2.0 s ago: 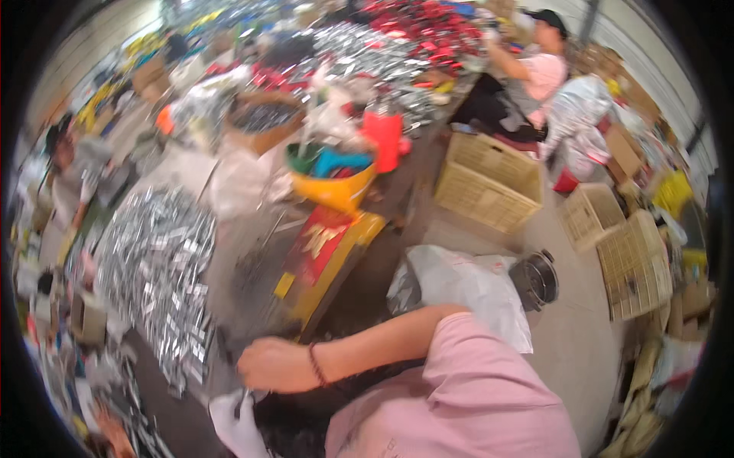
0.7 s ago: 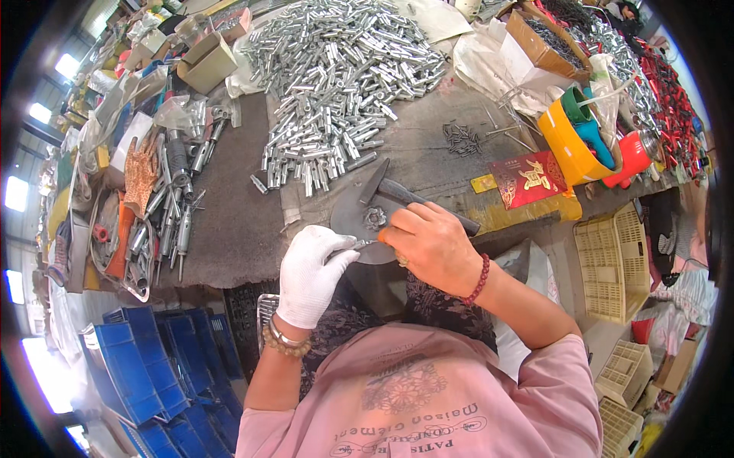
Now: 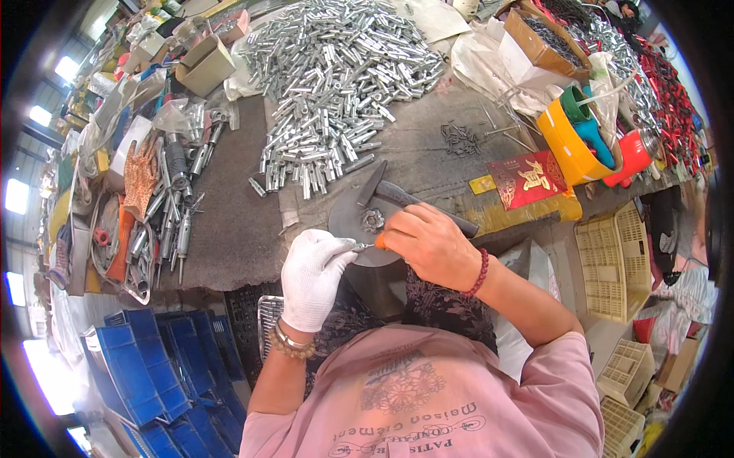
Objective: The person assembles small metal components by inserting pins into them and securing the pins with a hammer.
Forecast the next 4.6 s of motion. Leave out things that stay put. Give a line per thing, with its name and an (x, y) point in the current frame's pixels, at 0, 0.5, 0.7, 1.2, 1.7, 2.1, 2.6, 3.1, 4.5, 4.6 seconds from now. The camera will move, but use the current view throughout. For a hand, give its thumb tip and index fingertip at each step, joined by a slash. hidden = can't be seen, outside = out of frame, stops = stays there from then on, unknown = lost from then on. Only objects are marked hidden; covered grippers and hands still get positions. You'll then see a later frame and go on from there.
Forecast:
dark metal hammer: (401, 198) (401, 198) (401, 198) (401, 198) (401, 198) (401, 198) (401, 198) (401, 198) (402, 201) (400, 220)
thin metal rod: (368, 245) (370, 245) (371, 244) (373, 244) (376, 241) (379, 238) (387, 246) hidden (391, 235) (389, 235)
right hand: (393, 249)/(384, 243) (384, 248)/(369, 241) (433, 205)/(421, 190) (483, 153)/(477, 145) (496, 156)/(487, 145) (490, 158)/(482, 147) (493, 155)/(485, 146) (388, 235)/(377, 231) (431, 222)/(409, 189) (431, 244)/(405, 210)

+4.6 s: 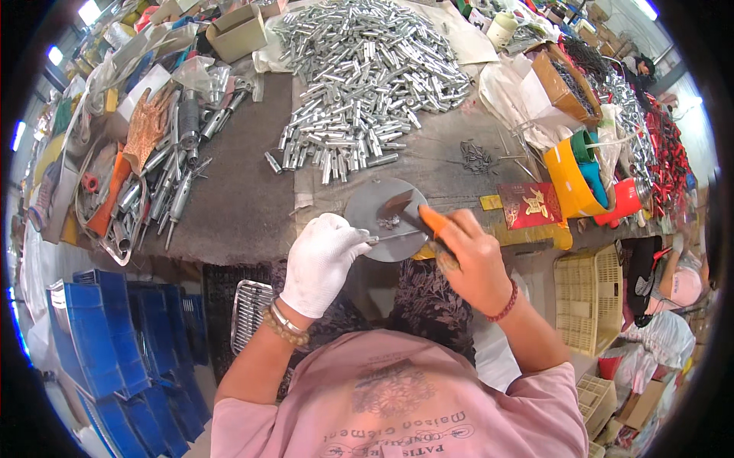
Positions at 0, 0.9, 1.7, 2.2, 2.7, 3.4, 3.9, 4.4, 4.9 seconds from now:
silver metal cylinder component: (369, 239) (367, 247) (352, 249) (252, 317) hidden hidden hidden hidden hidden
silver metal cylinder component: (273, 161) (273, 161) (273, 161) (273, 161) (273, 161) hidden hidden (363, 235) (363, 235)
thin metal rod: (398, 235) (392, 257) (370, 286) hidden hidden hidden hidden hidden hidden
thin metal rod: hidden hidden hidden hidden hidden hidden hidden (416, 216) (382, 236)
left hand: (363, 250)/(360, 238) (358, 252)/(362, 233) (360, 267)/(338, 234) (258, 315)/(246, 312) (257, 302)/(244, 301) (262, 185)/(264, 165) (306, 217)/(304, 210) (360, 242)/(358, 233) (353, 244)/(354, 231)
right hand: (438, 250)/(423, 212) (417, 272)/(419, 258) (384, 314)/(377, 295) (420, 245)/(406, 233) (426, 239)/(415, 230) (396, 280)/(377, 262) (518, 177)/(519, 171) (450, 224)/(438, 214) (410, 246)/(398, 236)

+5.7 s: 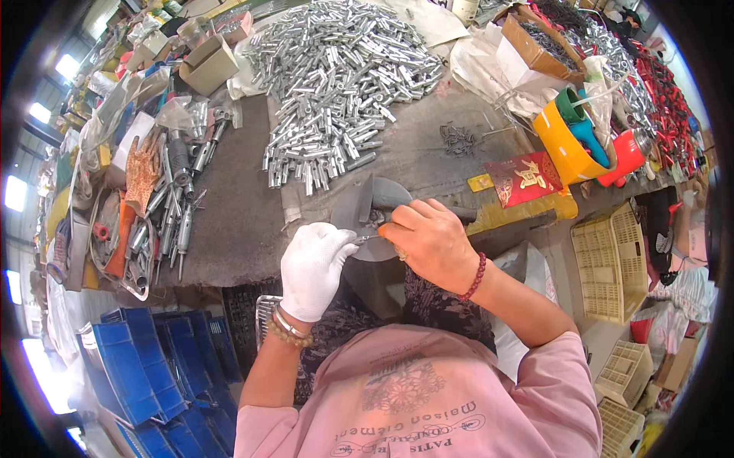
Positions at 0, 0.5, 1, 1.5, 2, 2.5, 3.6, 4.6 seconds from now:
dark metal hammer: (390, 204) (390, 204) (390, 204) (390, 204) (390, 204) (390, 204) (396, 224) (400, 227)
thin metal rod: (372, 237) (374, 236) (376, 236) (388, 239) (377, 235) hidden (385, 236) (379, 236)
right hand: (398, 241)/(387, 235) (389, 242)/(377, 237) (492, 154)/(490, 145) (461, 168)/(454, 155) (377, 227)/(358, 194) (372, 236)/(349, 213) (431, 246)/(392, 214) (428, 248)/(391, 222)

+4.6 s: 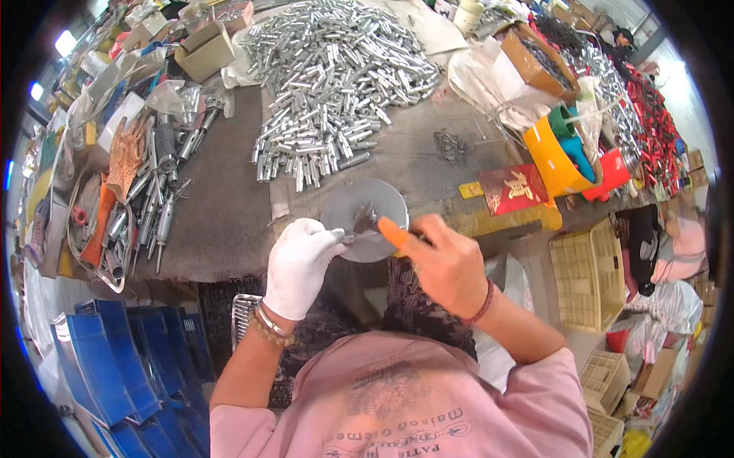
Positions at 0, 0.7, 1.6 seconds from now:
dark metal hammer: (390, 231) (414, 221) (377, 241)
right hand: (417, 254)/(382, 226) (430, 249)/(410, 217) (407, 260)/(371, 234)

